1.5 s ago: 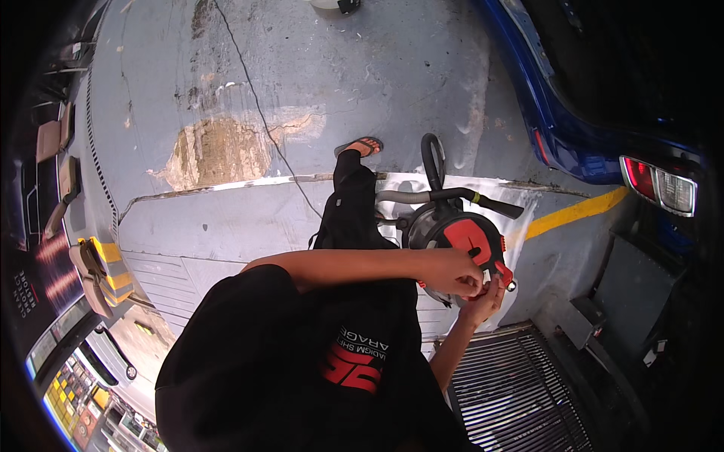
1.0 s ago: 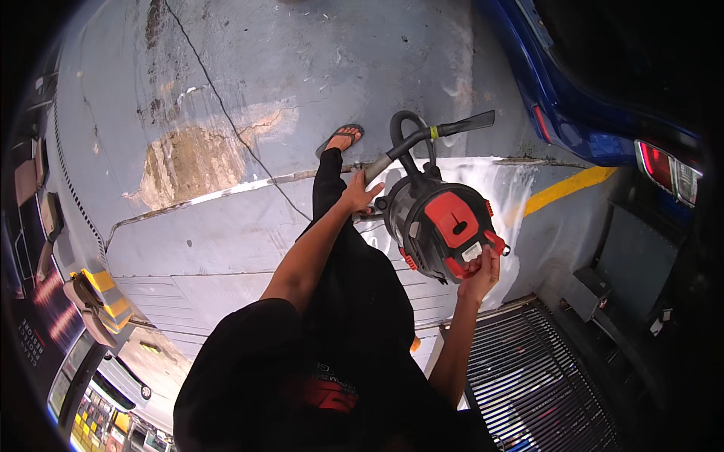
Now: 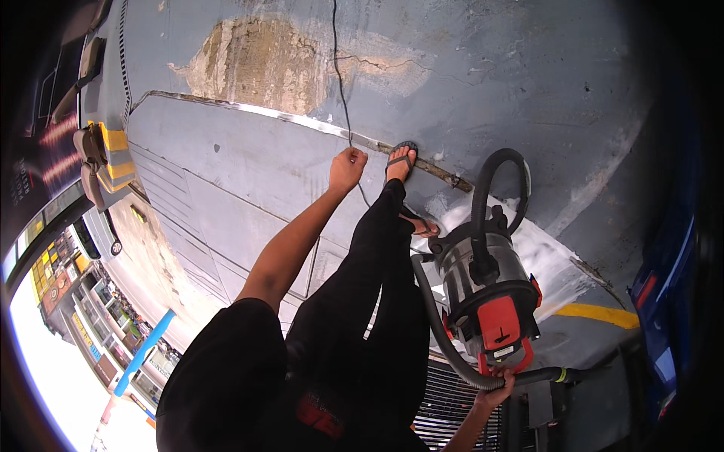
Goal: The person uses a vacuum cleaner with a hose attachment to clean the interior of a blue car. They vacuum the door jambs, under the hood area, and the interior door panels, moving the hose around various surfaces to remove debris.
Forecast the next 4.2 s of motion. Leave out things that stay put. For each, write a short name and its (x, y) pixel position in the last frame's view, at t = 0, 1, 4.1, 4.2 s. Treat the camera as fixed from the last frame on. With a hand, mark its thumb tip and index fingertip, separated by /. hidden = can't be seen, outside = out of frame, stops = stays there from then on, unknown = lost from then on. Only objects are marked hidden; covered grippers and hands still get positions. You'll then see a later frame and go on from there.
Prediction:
red and black canister vacuum cleaner: (486, 292) (487, 294) (454, 366) (453, 367)
grey vacuum hose with black crevice nozzle: (560, 374) (524, 375) (471, 413) (471, 413)
black power cord: (348, 133) (325, 78) hidden hidden
left hand: (367, 154)/(361, 157) (326, 94)/(322, 95) unknown
right hand: (508, 370)/(504, 373) (484, 359)/(488, 353) (442, 385)/(437, 387) (441, 386)/(436, 388)

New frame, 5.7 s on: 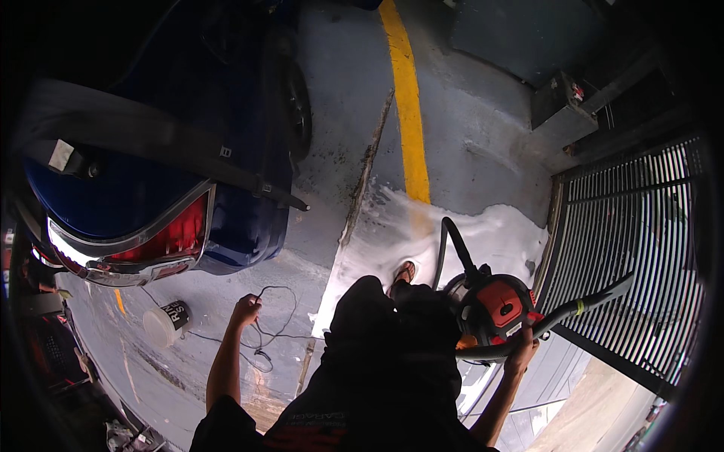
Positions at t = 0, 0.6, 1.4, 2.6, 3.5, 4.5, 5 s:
red and black canister vacuum cleaner: (492, 308) (460, 112) (377, 19) (359, 18) (358, 34) (362, 41) outside
grey vacuum hose with black crevice nozzle: (578, 306) (549, 97) (406, 18) (308, 14) outside outside outside
black power cord: (277, 287) (303, 243) (320, 137) stops
left hand: (260, 305)/(260, 302) (319, 253)/(306, 246) (343, 113)/(340, 116) (312, 12)/(311, 17) outside outside outside
right hand: (527, 321)/(521, 332) (531, 148)/(533, 153) (407, 44)/(412, 49) (367, 30)/(371, 31) (376, 36)/(369, 35) (384, 53)/(368, 44) outside

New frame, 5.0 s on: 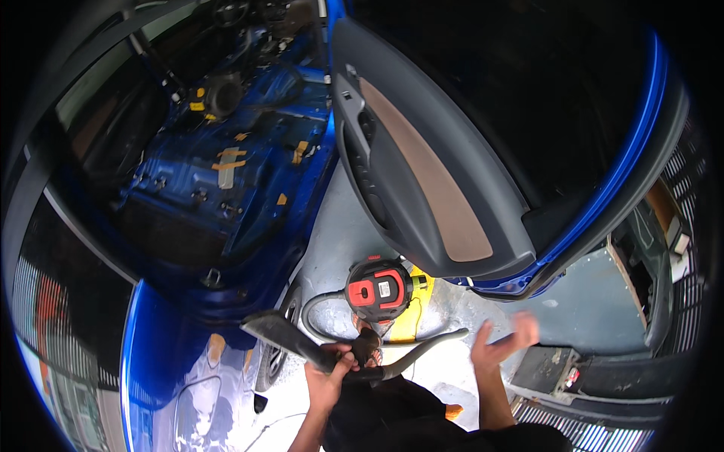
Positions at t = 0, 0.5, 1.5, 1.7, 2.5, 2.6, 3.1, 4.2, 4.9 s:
red and black canister vacuum cleaner: (378, 289) (378, 289) (378, 289) (378, 289) (396, 250) (396, 252) (400, 252) (464, 237) (455, 236)
grey vacuum hose with black crevice nozzle: (325, 360) (331, 349) (340, 344) (343, 342) (328, 342) (326, 339) (337, 317) (335, 311) (358, 311)
blue car door with grey and tan panel: (447, 164) (469, 160) (482, 149) (478, 152) (280, 113) stops
left hand: (350, 354)/(348, 349) (355, 347)/(352, 342) (371, 343)/(367, 341) (371, 344)/(369, 341) (354, 336)/(349, 333) (352, 334)/(347, 331) (359, 315)/(354, 315) (363, 317)/(361, 310) (382, 314)/(379, 312)
right hand: (476, 317)/(506, 308) (539, 241)/(585, 239) (581, 180)/(596, 171) (581, 184)/(596, 170) (390, 271)/(413, 240) (393, 270)/(418, 245) (401, 258)/(412, 259) (501, 235)/(503, 251) (464, 255)/(469, 245)

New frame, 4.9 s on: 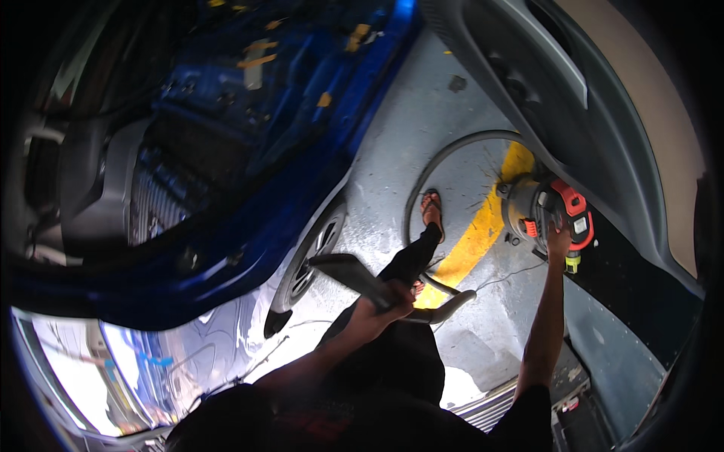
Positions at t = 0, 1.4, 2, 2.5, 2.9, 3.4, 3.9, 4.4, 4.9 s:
grey vacuum hose with black crevice nozzle: (382, 294) (308, 121) (258, 78) (254, 84) (241, 103) (231, 102) (228, 102) (231, 68) (221, 82)
left hand: (412, 307)/(410, 302) (258, 123)/(277, 118) (256, 136)/(245, 141) (247, 129)/(232, 132) stops
right hand: (547, 222)/(557, 212) (330, 124)/(340, 108) (275, 79)/(290, 76) (266, 82)/(279, 80) (250, 90)/(261, 86) (238, 91)/(251, 92) (233, 96)/(247, 94) (237, 68)/(248, 65) (228, 78)/(239, 77)

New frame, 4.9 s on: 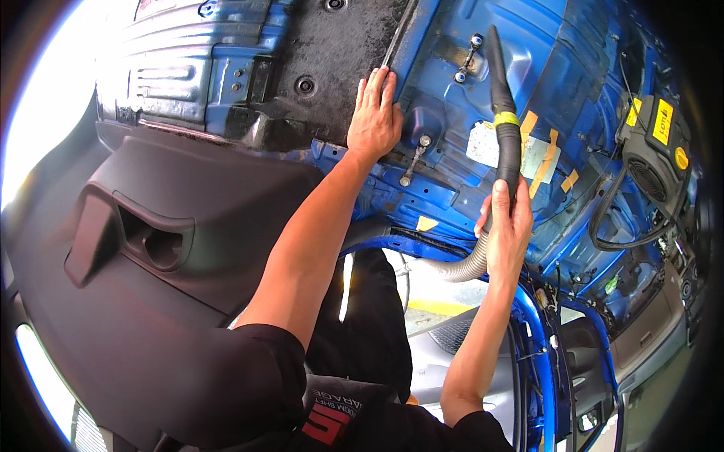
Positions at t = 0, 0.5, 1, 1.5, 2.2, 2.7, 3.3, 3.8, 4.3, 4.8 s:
grey vacuum hose with black crevice nozzle: (506, 120) (405, 87) (436, 136) (408, 214) (376, 235) (406, 248) (418, 266) (420, 260) (467, 271) (425, 300)
left hand: (397, 107)/(393, 73) (400, 108)/(393, 75) (400, 105)/(395, 72) (388, 106)/(393, 78) (346, 102)/(333, 105) (362, 122)/(358, 108) (393, 116)/(386, 78) stops
right hand: (496, 178)/(496, 167) (409, 141)/(415, 136) (434, 197)/(436, 188) (411, 263)/(416, 250) (382, 288)/(396, 267) (423, 283)/(429, 266) (433, 300)/(440, 283) (443, 293)/(450, 275) (485, 300)/(494, 284) (455, 326)/(464, 305)

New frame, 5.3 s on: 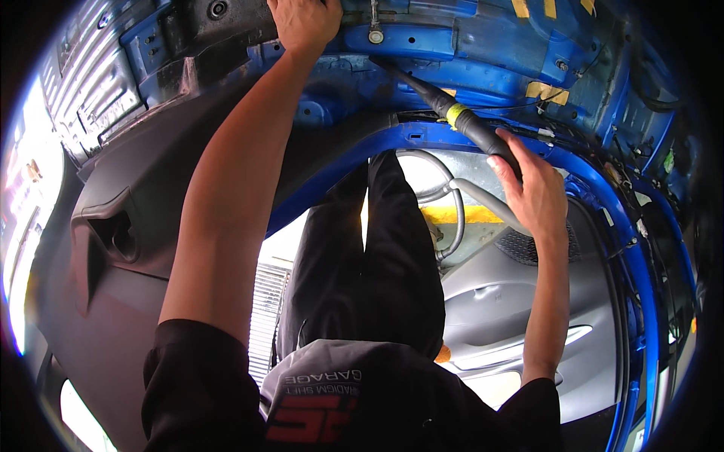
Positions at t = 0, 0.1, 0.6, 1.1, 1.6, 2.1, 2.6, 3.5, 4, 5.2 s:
grey vacuum hose with black crevice nozzle: (456, 114) (441, 123) (443, 133) (389, 133) (378, 144) (452, 132) (451, 136) (478, 139) (533, 161) (540, 151)
right hand: (487, 164)/(496, 137) (485, 168)/(492, 141) (485, 172)/(488, 147) (446, 176)/(448, 141) (436, 195)/(444, 158) (487, 175)/(492, 156) (484, 187)/(491, 160) (503, 189)/(508, 180) (542, 205)/(520, 200) (534, 183)/(522, 181)

